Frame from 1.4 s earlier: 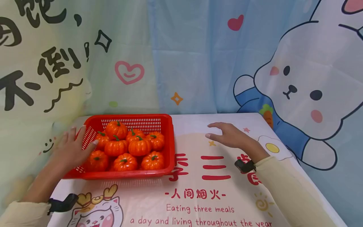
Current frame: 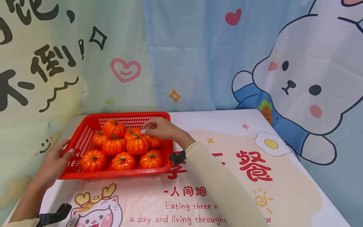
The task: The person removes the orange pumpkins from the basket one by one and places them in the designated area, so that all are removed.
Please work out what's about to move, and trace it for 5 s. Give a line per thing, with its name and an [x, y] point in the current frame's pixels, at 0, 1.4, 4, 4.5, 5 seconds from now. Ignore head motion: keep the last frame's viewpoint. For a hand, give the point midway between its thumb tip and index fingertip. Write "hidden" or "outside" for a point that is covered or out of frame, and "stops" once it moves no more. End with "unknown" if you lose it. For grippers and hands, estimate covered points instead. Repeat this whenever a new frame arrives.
small orange pumpkin: [137, 144] [137, 146] [183, 117] [191, 124] [194, 129]
right hand: [148, 129] [140, 140] [190, 115] [197, 121] [199, 125]

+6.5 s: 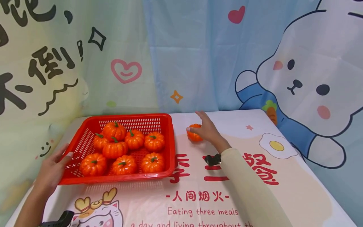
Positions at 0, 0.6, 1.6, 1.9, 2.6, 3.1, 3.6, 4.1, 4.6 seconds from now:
right hand: [195, 120] [177, 117] [145, 125] [147, 130] [149, 135] [153, 140] [153, 141] [151, 141] [147, 138]

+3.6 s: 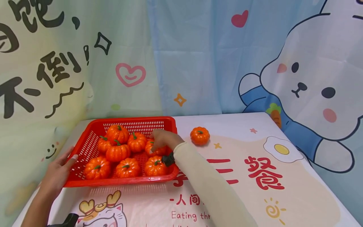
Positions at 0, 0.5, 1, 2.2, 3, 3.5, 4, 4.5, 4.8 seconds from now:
small orange pumpkin: [155, 147] [154, 146] [151, 145] [146, 136] [154, 132] [162, 132] [172, 134] [187, 135] [199, 135]
right hand: [156, 144] [154, 144] [151, 140] [148, 132] [155, 127] [165, 128] [175, 129] [189, 130] [201, 129]

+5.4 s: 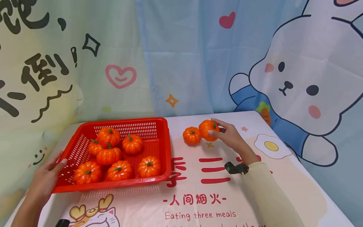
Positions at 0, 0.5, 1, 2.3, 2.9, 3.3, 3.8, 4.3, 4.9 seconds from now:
small orange pumpkin: [209, 130] [218, 134] [217, 133] [214, 134] stops
right hand: [213, 125] [222, 128] [222, 128] [217, 129] [217, 129] [218, 126] [221, 124] [211, 118] [194, 124]

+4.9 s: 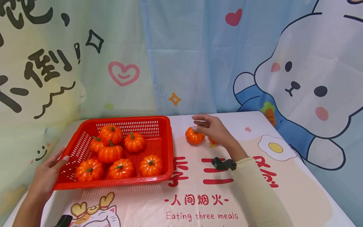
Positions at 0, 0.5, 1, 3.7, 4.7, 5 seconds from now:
right hand: [197, 123] [180, 128] [165, 137] [122, 129] [116, 133] [117, 132]

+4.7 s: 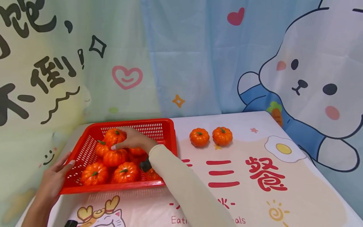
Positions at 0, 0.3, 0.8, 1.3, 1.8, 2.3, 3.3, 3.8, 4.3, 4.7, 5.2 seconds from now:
small orange pumpkin: [115, 137] [115, 138] [115, 137] [117, 137] [119, 132] [124, 130] [152, 114] [166, 116] [182, 119] [203, 120] [229, 123]
right hand: [120, 136] [121, 135] [121, 135] [123, 133] [126, 129] [131, 125] [159, 111] [173, 114] [189, 117] [209, 118] [235, 121]

